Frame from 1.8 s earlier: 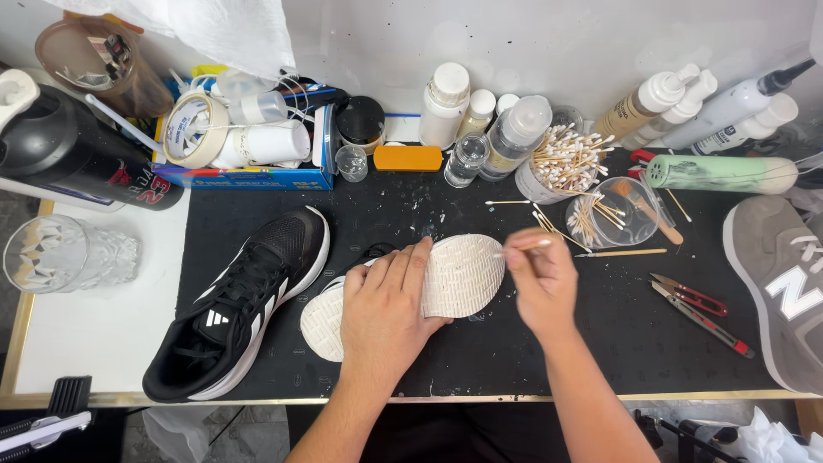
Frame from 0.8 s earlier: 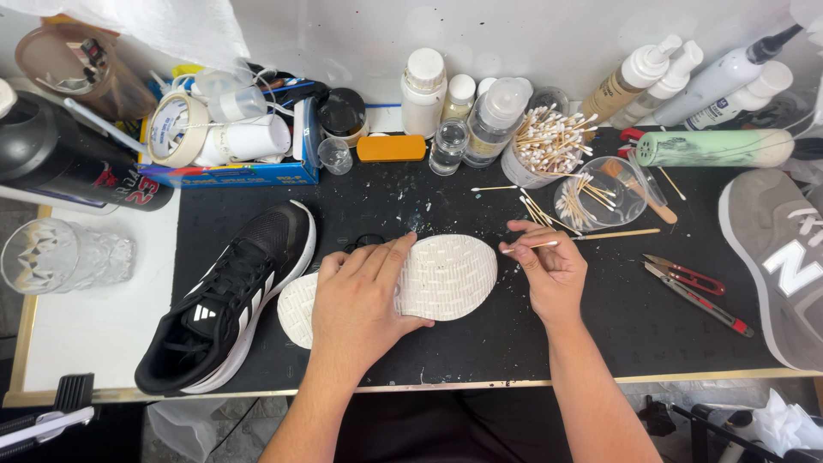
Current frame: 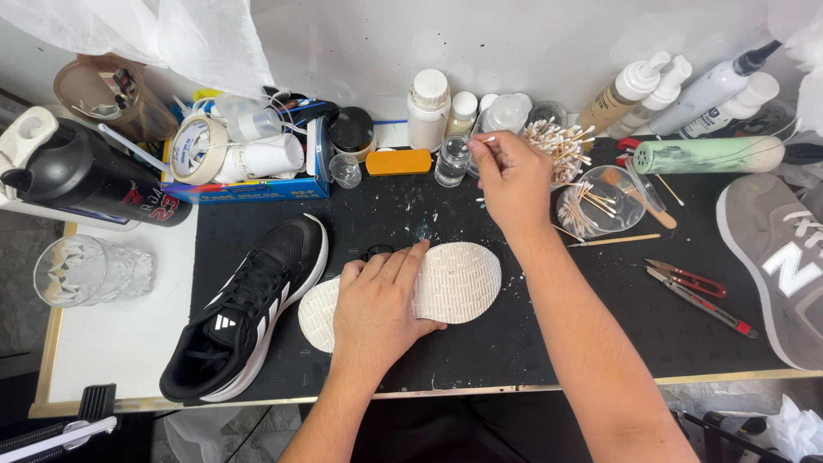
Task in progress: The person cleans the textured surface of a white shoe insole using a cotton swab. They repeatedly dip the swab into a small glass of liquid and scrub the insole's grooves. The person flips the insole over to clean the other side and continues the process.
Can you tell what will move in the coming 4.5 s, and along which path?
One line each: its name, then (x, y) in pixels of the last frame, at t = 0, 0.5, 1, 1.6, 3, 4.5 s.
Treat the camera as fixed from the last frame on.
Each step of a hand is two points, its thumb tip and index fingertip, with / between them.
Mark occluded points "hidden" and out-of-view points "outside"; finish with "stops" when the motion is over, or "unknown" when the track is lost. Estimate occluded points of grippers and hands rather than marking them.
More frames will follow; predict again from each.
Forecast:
wooden cotton swab: (478, 140) (475, 148) (487, 229) (479, 249) (484, 248) (491, 252)
right hand: (473, 142)/(472, 142) (469, 148)/(470, 145) (483, 232)/(478, 224) (469, 250)/(471, 240) (471, 250)/(473, 242) (484, 259)/(483, 253)

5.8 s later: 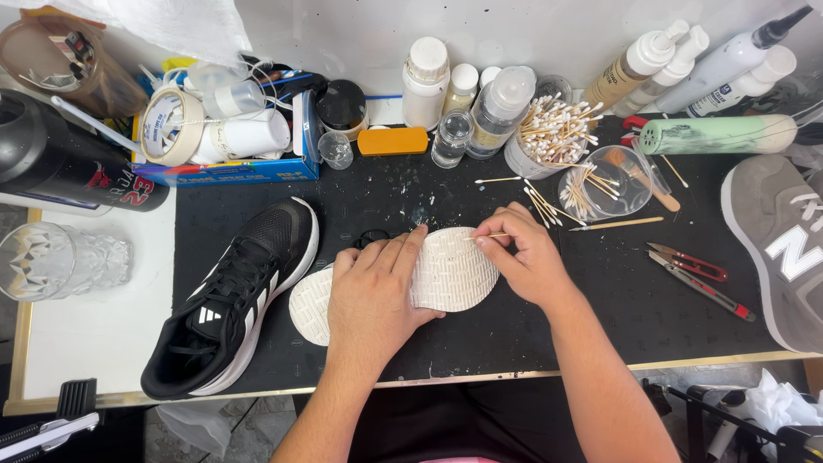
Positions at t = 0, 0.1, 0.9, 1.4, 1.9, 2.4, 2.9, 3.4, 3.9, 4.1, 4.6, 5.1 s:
wooden cotton swab: (489, 237) (488, 240) (460, 247) (492, 271) (485, 275) (488, 274) (537, 255) (507, 280) (493, 283) (501, 277) (497, 281) (489, 290)
right hand: (479, 243)/(480, 239) (474, 247)/(474, 242) (455, 255)/(455, 247) (483, 278)/(480, 268) (480, 280)/(480, 275) (483, 278)/(482, 272) (529, 255)/(529, 251) (500, 285)/(502, 277) (491, 286)/(495, 280) (492, 285)/(496, 279) (492, 284)/(494, 278) (482, 298)/(484, 293)

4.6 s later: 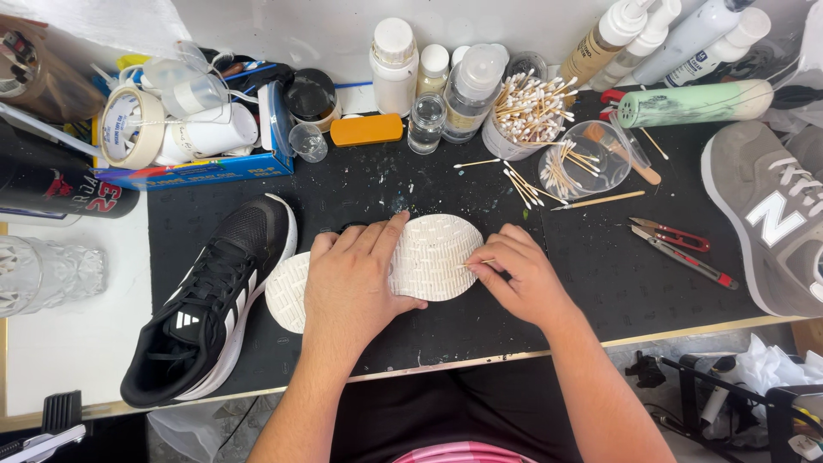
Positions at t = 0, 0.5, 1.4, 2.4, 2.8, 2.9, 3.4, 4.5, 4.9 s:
wooden cotton swab: (476, 265) (468, 274) (479, 268) (504, 194) (444, 104) (441, 105) (492, 163) (483, 260) (482, 262)
right hand: (470, 268)/(472, 261) (462, 282)/(463, 277) (475, 275)/(478, 268) (499, 194)/(505, 187) (436, 107)/(441, 103) (433, 109)/(439, 103) (507, 167)/(510, 167) (480, 266)/(479, 259) (479, 266)/(478, 260)

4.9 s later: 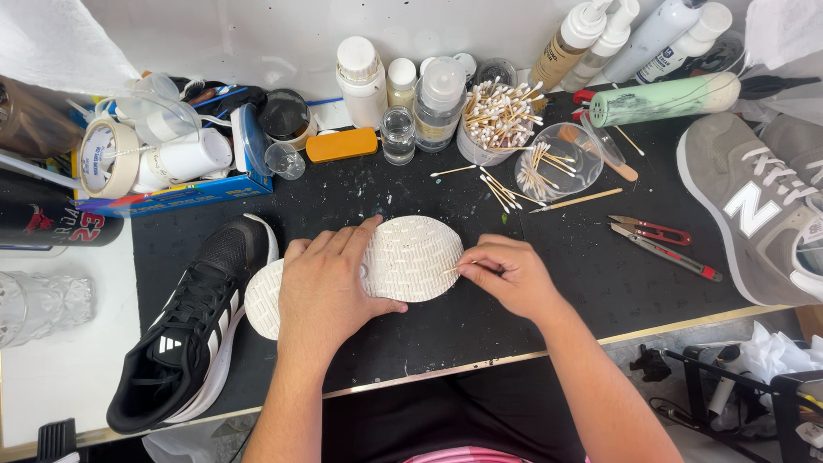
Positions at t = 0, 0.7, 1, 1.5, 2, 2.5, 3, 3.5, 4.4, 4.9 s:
black sneaker with white textured sole: (356, 274) (354, 275) (354, 274) (355, 275) (354, 277) (353, 274) (344, 275) (359, 258) (368, 254) (369, 253)
wooden cotton swab: (464, 266) (452, 274) (457, 270) (453, 276) (456, 275) (453, 273) (490, 255) (494, 251) (395, 246) (377, 243)
left hand: (400, 318)/(375, 216) (400, 319)/(375, 213) (400, 318)/(375, 213) (402, 320)/(375, 215) (401, 319)/(374, 217) (401, 316)/(373, 212) (333, 333)/(265, 253) (342, 307)/(273, 239) (342, 293)/(292, 227) (344, 291)/(293, 226)
right hand: (461, 271)/(460, 265) (454, 277)/(456, 270) (456, 277)/(459, 270) (453, 282)/(456, 274) (453, 280)/(455, 275) (451, 277)/(453, 272) (485, 257)/(481, 251) (489, 254)/(489, 250) (400, 252)/(404, 246) (387, 245)/(376, 237)

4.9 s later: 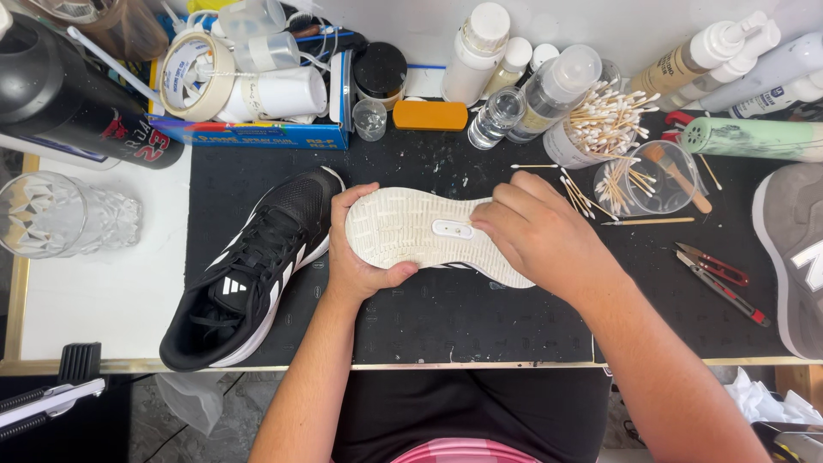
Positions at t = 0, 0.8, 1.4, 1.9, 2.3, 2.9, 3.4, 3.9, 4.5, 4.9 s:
wooden cotton swab: (473, 225) hidden hidden hidden (452, 209) (452, 234) (455, 240) (491, 246) (465, 225) (476, 243)
left hand: (419, 267)/(372, 188) (423, 269)/(373, 195) (422, 264)/(397, 224) (420, 265)/(395, 226) (416, 264)/(391, 223) (419, 263)/(397, 225) (419, 267)/(395, 228) stops
right hand: (482, 229)/(475, 218) (469, 230)/(464, 216) (488, 232)/(487, 222) (487, 233)/(480, 220) (453, 228)/(444, 216) (444, 234)/(451, 231) (446, 239)/(461, 242) (483, 247)/(504, 251) (445, 228)/(463, 229) (462, 248)/(475, 244)

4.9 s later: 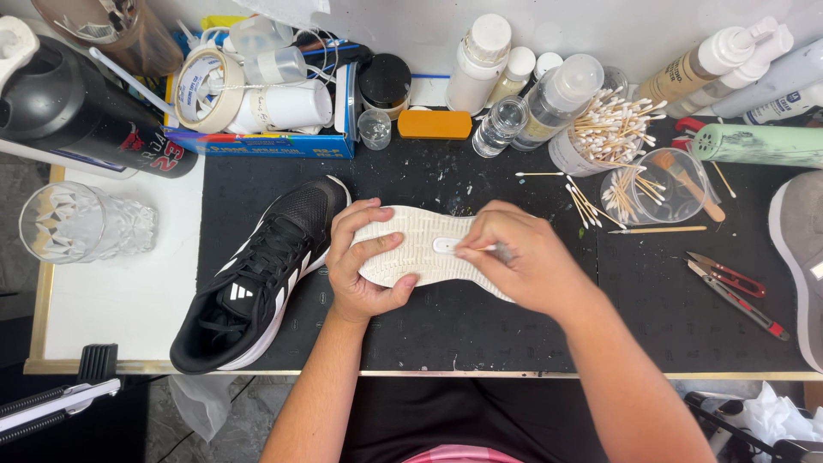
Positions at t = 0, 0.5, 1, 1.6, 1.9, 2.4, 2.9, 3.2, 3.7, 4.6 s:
black sneaker with white textured sole: (454, 248) (454, 247) (455, 245) (455, 246) (452, 247) (451, 248) (447, 238) (454, 279) (483, 301) (447, 279)
wooden cotton swab: (478, 250) (480, 245) (491, 242) (487, 242) (448, 248) (487, 241) (564, 225) (626, 235) (675, 176) hidden
left hand: (422, 273)/(399, 240) (420, 274)/(400, 239) (422, 272)/(400, 238) (422, 274)/(400, 239) (422, 275)/(375, 226) (418, 275)/(357, 216) (403, 260)/(356, 193) (431, 249)/(417, 167) (514, 253)/(542, 211) (416, 327)/(455, 261)
right hand: (464, 254)/(478, 251) (467, 245)/(480, 242) (480, 244)/(497, 243) (474, 243)/(489, 245) (437, 248)/(455, 251) (471, 242)/(487, 241) (571, 222)/(566, 223) (637, 242)/(634, 232) (651, 163)/(685, 165) (608, 175)/(615, 168)

